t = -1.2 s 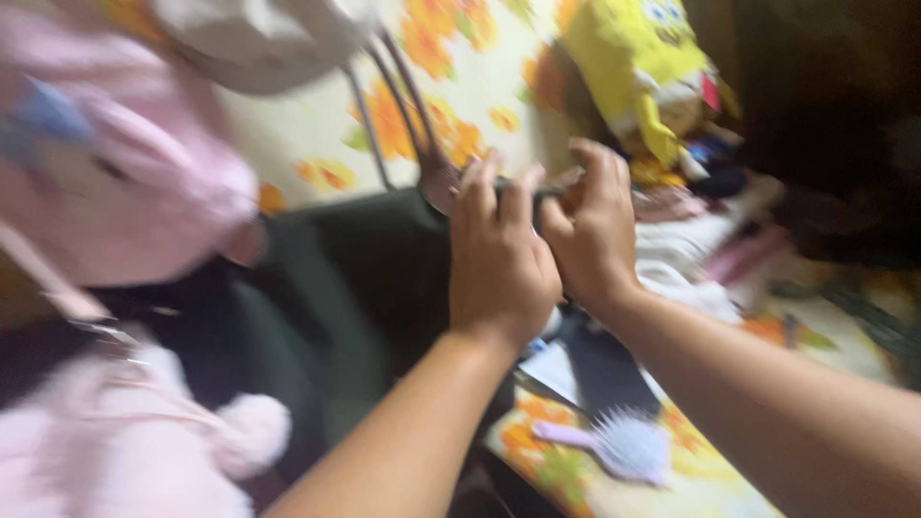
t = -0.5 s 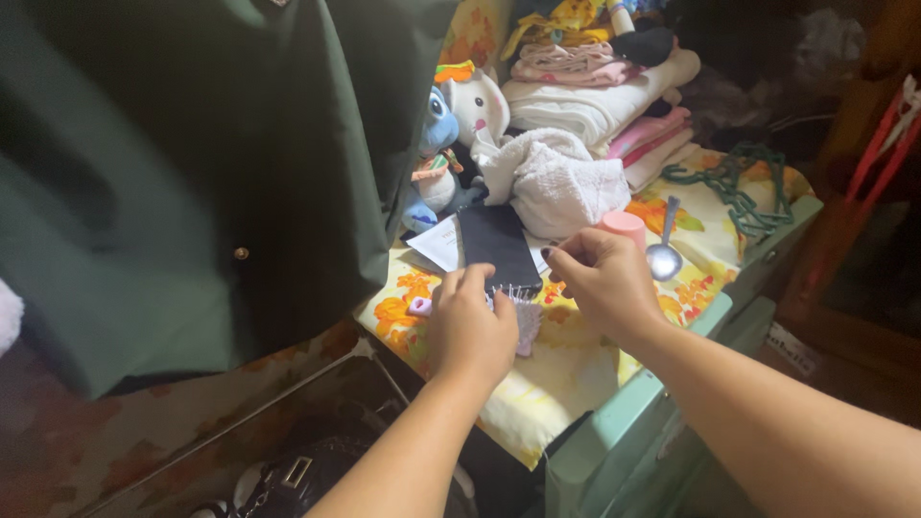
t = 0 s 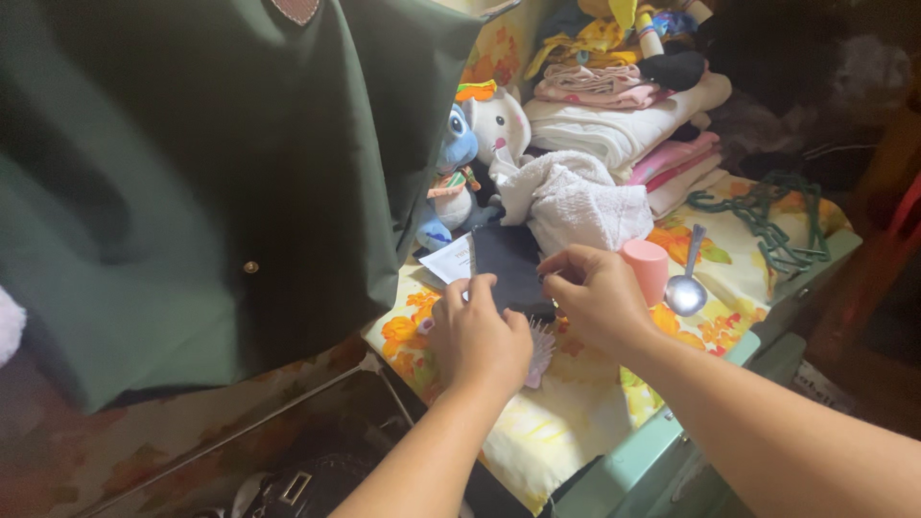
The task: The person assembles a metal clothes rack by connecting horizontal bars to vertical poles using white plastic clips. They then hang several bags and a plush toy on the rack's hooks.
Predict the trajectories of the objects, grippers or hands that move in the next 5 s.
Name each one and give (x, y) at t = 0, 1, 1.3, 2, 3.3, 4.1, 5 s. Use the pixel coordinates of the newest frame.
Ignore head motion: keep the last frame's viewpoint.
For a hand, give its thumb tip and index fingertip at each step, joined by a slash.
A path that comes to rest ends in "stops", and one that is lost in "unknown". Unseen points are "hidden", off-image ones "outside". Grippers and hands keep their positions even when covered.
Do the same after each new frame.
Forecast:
green plastic clothes hanger: (770, 219) (767, 207) (772, 196) (548, 425) (416, 511) (544, 328) (439, 398)
crumpled white towel: (576, 199) (576, 199) (576, 199) (576, 199) (576, 199) (561, 200) (592, 131)
left hand: (508, 313)/(490, 278) (515, 308)/(494, 257) (515, 307)/(494, 268) (537, 324)/(469, 280) (440, 374)/(457, 354) (501, 287)/(496, 294) (466, 354)/(478, 338)
right hand: (548, 282)/(544, 272) (736, 244)/(747, 247) (721, 240)/(736, 244) (606, 422)/(593, 418) (469, 487)/(466, 476) (565, 241)/(571, 194) (596, 155)/(639, 104)

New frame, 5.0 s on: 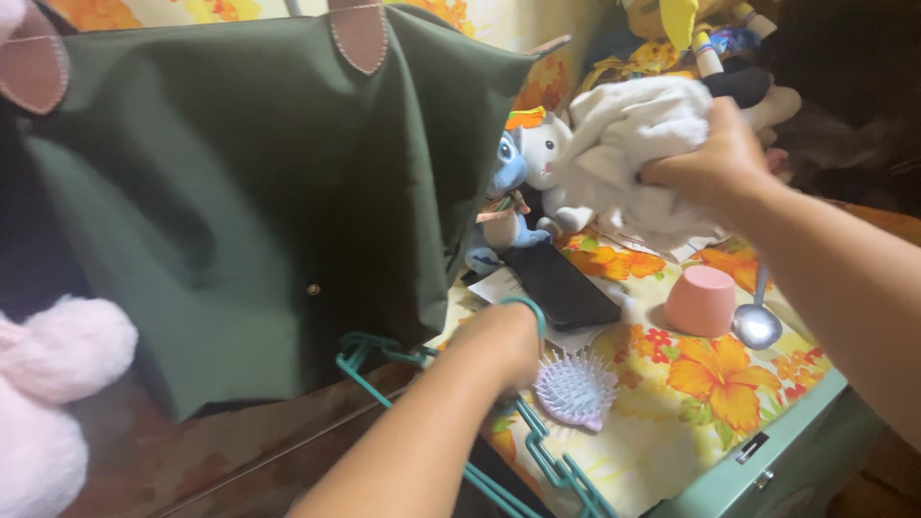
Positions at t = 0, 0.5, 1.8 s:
green plastic clothes hanger: (482, 424) (498, 411) (491, 402)
crumpled white towel: (640, 155) (625, 209) (609, 224)
lilac hairbrush: (573, 387) (573, 387) (649, 406)
left hand: (509, 379)/(522, 363) (538, 363)/(554, 351) (502, 344)/(499, 332)
right hand: (645, 178)/(691, 124) (624, 219)/(680, 185) (605, 415)/(598, 394)

